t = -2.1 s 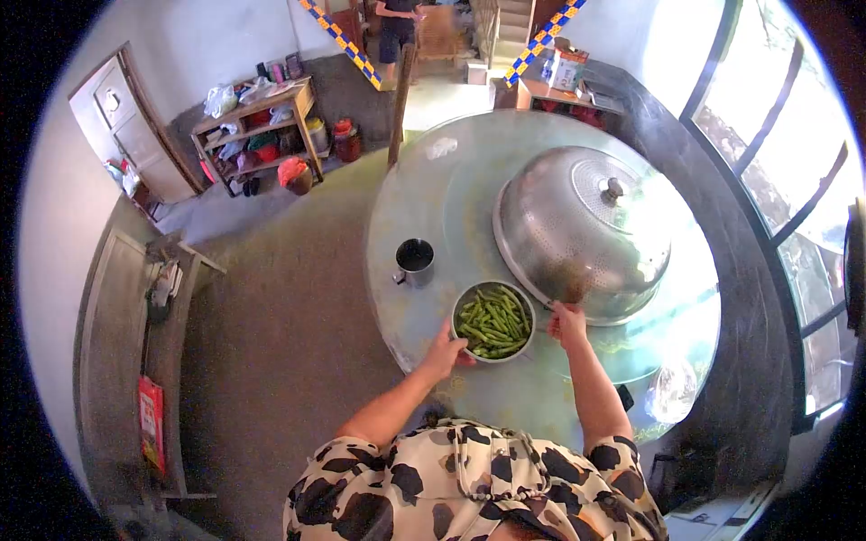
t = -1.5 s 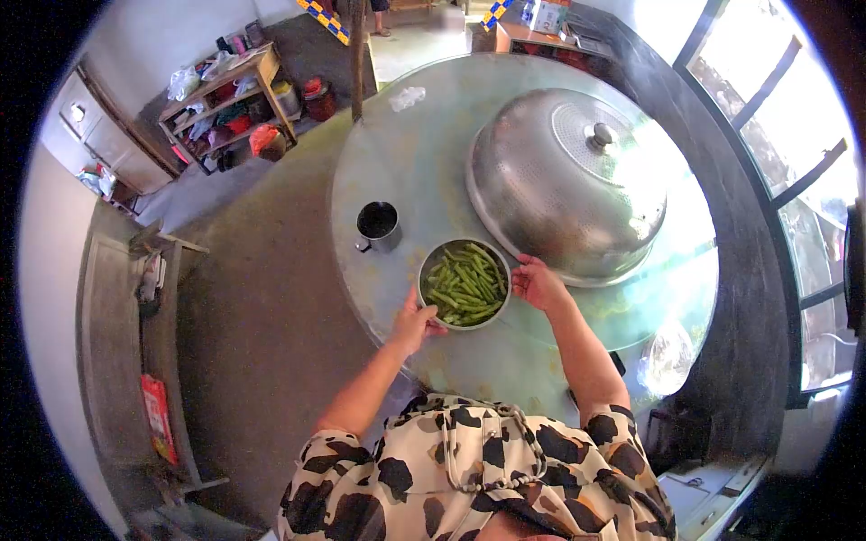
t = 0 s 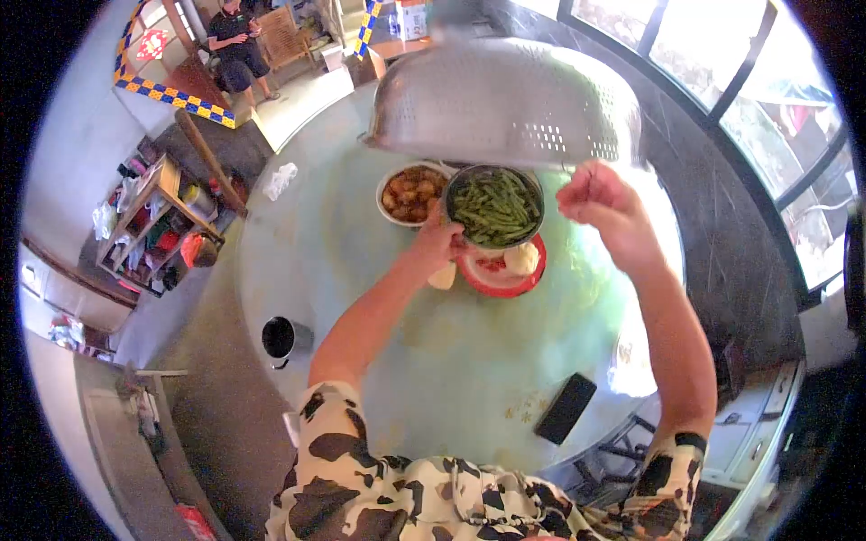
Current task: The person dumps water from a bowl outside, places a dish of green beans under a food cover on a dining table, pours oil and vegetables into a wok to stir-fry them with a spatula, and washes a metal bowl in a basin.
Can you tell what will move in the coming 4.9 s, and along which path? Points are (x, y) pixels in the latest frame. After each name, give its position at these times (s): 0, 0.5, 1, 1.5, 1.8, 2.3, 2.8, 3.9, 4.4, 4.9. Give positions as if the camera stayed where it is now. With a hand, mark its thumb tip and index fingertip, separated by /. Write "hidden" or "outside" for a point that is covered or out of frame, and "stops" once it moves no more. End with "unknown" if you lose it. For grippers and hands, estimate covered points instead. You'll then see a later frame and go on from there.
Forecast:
perforated metal food cover: (503, 105) (485, 131) (450, 164) (446, 226) (455, 237) (455, 237) hidden hidden hidden hidden
left hand: (459, 234)/(458, 195) (498, 174)/(495, 158) (465, 264)/(469, 250) (383, 444)/(386, 422) (378, 464)/(384, 450) (349, 540)/(347, 527) outside unknown
right hand: (575, 211)/(572, 192) (553, 252)/(553, 228) (477, 312)/(469, 288) (450, 358)/(448, 343) (455, 373)/(460, 345) (360, 520)/(352, 517) outside unknown

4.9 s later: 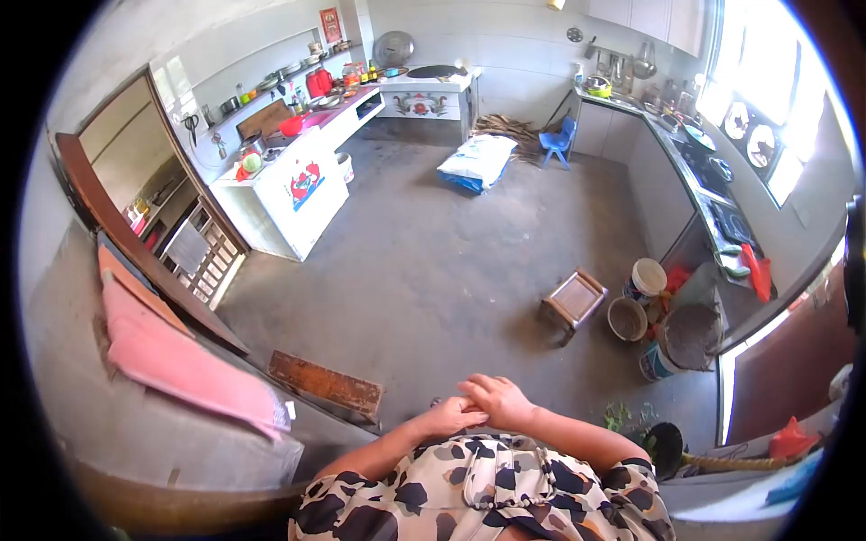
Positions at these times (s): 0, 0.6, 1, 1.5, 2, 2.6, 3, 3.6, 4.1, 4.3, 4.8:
left hand: (485, 416)/(493, 407) (438, 232)/(444, 227) (352, 262)/(347, 266) (351, 209)/(350, 214) (378, 127)/(377, 128) (362, 140)/(362, 143) (377, 94)/(377, 95) (377, 120)/(375, 123) (363, 93)/(361, 96) (358, 97)/(356, 99) (356, 90)/(355, 91)
right hand: (474, 411)/(465, 388) (493, 294)/(491, 296) (461, 202)/(459, 202) (424, 156)/(422, 159) (426, 135)/(425, 137) (423, 89)/(422, 90) (435, 78)/(435, 78) (411, 75)/(408, 76) (355, 61)/(352, 60) (347, 66)/(347, 66) (344, 48)/(346, 49)

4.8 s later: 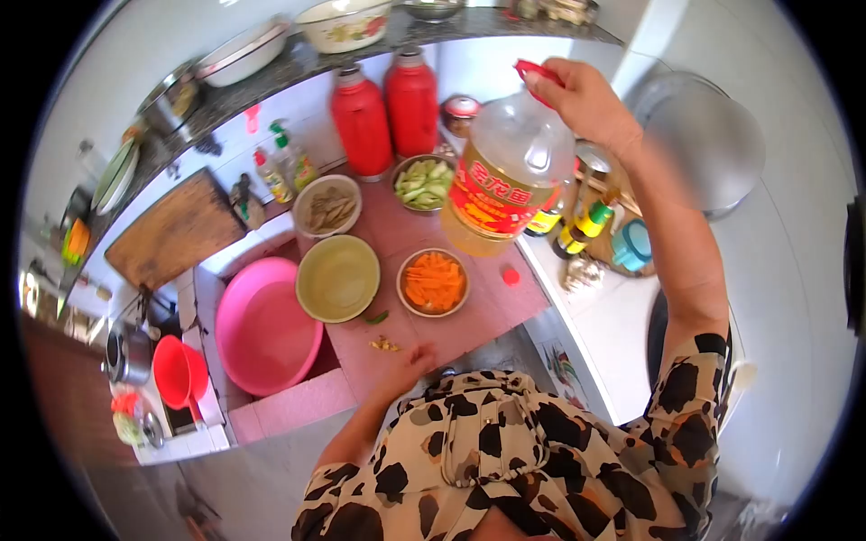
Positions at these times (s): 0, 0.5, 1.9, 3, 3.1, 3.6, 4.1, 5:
large cooking oil bottle: (503, 173) (605, 261) (648, 310) (656, 301) (656, 302) (659, 299) (654, 305) (648, 343)
left hand: (431, 357)/(432, 344) (557, 281)/(589, 287) (684, 304)/(679, 296) (692, 277)/(682, 281) (692, 276)/(682, 281) (698, 278)/(692, 283) (690, 296)/(684, 290) (635, 371)/(633, 361)
right hand: (529, 79)/(540, 87) (746, 247)/(739, 254) (694, 360)/(708, 349) (701, 359)/(714, 348) (702, 359)/(714, 349) (702, 359)/(714, 349) (700, 360)/(715, 347) (744, 338)/(749, 321)

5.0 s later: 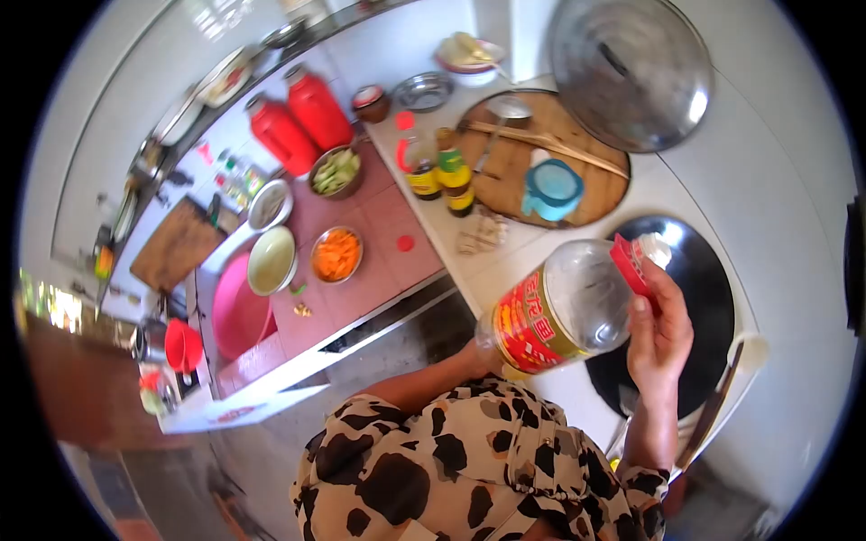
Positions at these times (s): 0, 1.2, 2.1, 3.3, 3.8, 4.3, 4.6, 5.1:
large cooking oil bottle: (562, 308) (340, 158) (338, 142) stops
metal bowl of sliced green gourd: (336, 172) (310, 168) (292, 244) (431, 267) (499, 257) (541, 261) stops
crumpled beige rag: (482, 235) (482, 235) (482, 235) (549, 337) (562, 330) (557, 396) (450, 315) (418, 244)
left hand: (519, 343)/(528, 331) (305, 190)/(316, 191) (274, 272)/(288, 265) (395, 282)/(410, 281) (468, 274)/(477, 275) (508, 276)/(509, 271) (426, 275)/(434, 274) (255, 169)/(262, 161)
right hand: (638, 300)/(644, 269) (284, 113)/(282, 104) (339, 225)/(334, 206) (538, 328)/(551, 310) (537, 352)/(556, 332) (534, 407)/(545, 391) (443, 317)/(444, 294) (402, 271)/(405, 239)

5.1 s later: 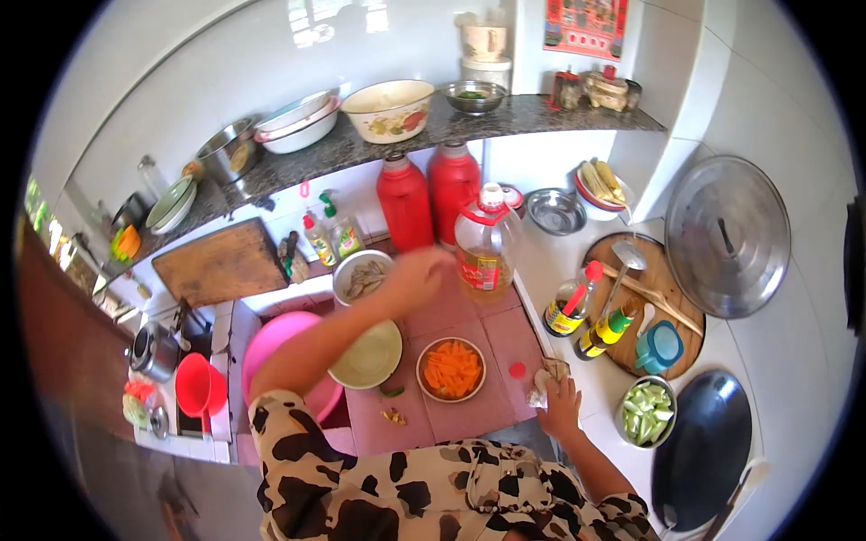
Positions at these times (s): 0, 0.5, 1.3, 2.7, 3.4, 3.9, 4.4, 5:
steel bowl of chopped scallions and garlic: (475, 96) (484, 96) (612, 389) (689, 510) (702, 513) (716, 529) outside (690, 534)
left hand: (437, 269)/(449, 262) (477, 102)/(480, 91) (562, 396)/(579, 395) (681, 532)/(687, 530) (687, 533)/(687, 532) (729, 480)/(729, 479) (742, 460)/(743, 466) (748, 457)/(758, 444)
right hand: (538, 409)/(549, 380) (536, 443)/(542, 428) (647, 407)/(624, 381) (700, 528)/(695, 510) (707, 531)/(705, 519) outside/(715, 536) outside outside/(694, 540)

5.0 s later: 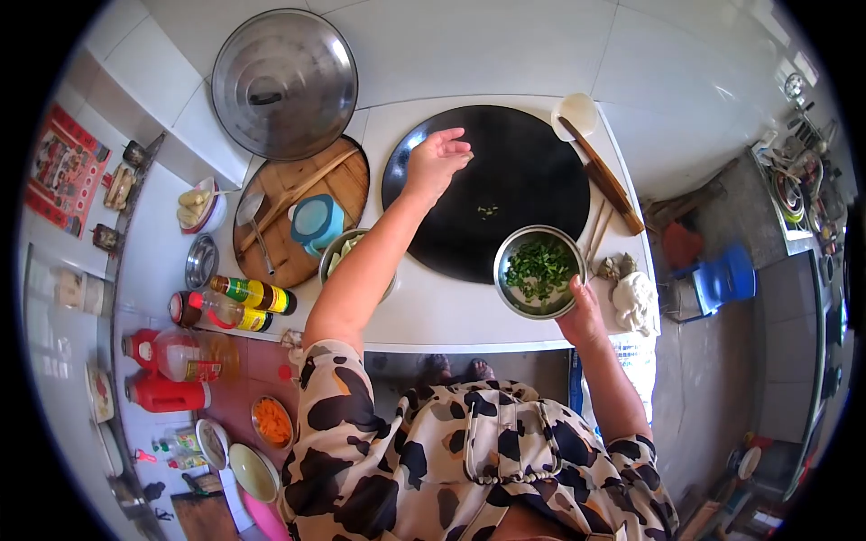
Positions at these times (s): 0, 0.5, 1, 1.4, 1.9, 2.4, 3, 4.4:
steel bowl of chopped scallions and garlic: (539, 272) (564, 299) (459, 314) (188, 356) (94, 330) stops
metal spatula: (549, 274) (549, 274) (549, 274) (549, 274) (549, 274) (560, 281) (535, 257) (500, 204)
pinch of chopped garlic: (487, 211) (487, 211) (487, 211) (487, 211) (487, 211) (487, 211) (487, 211) (463, 198)
left hand: (467, 157)/(462, 135) (474, 151)/(479, 139) (422, 317)/(426, 315) (189, 369)/(200, 359) (104, 337)/(98, 332) (103, 342)/(100, 334) (329, 321)/(319, 307) (360, 315)/(359, 311)
right hand: (574, 278)/(562, 263) (600, 308)/(588, 290) (499, 299)/(475, 293) (325, 372)/(330, 371) (382, 367)/(382, 363) (597, 355)/(604, 333) (567, 299)/(563, 282) (526, 222)/(522, 214)

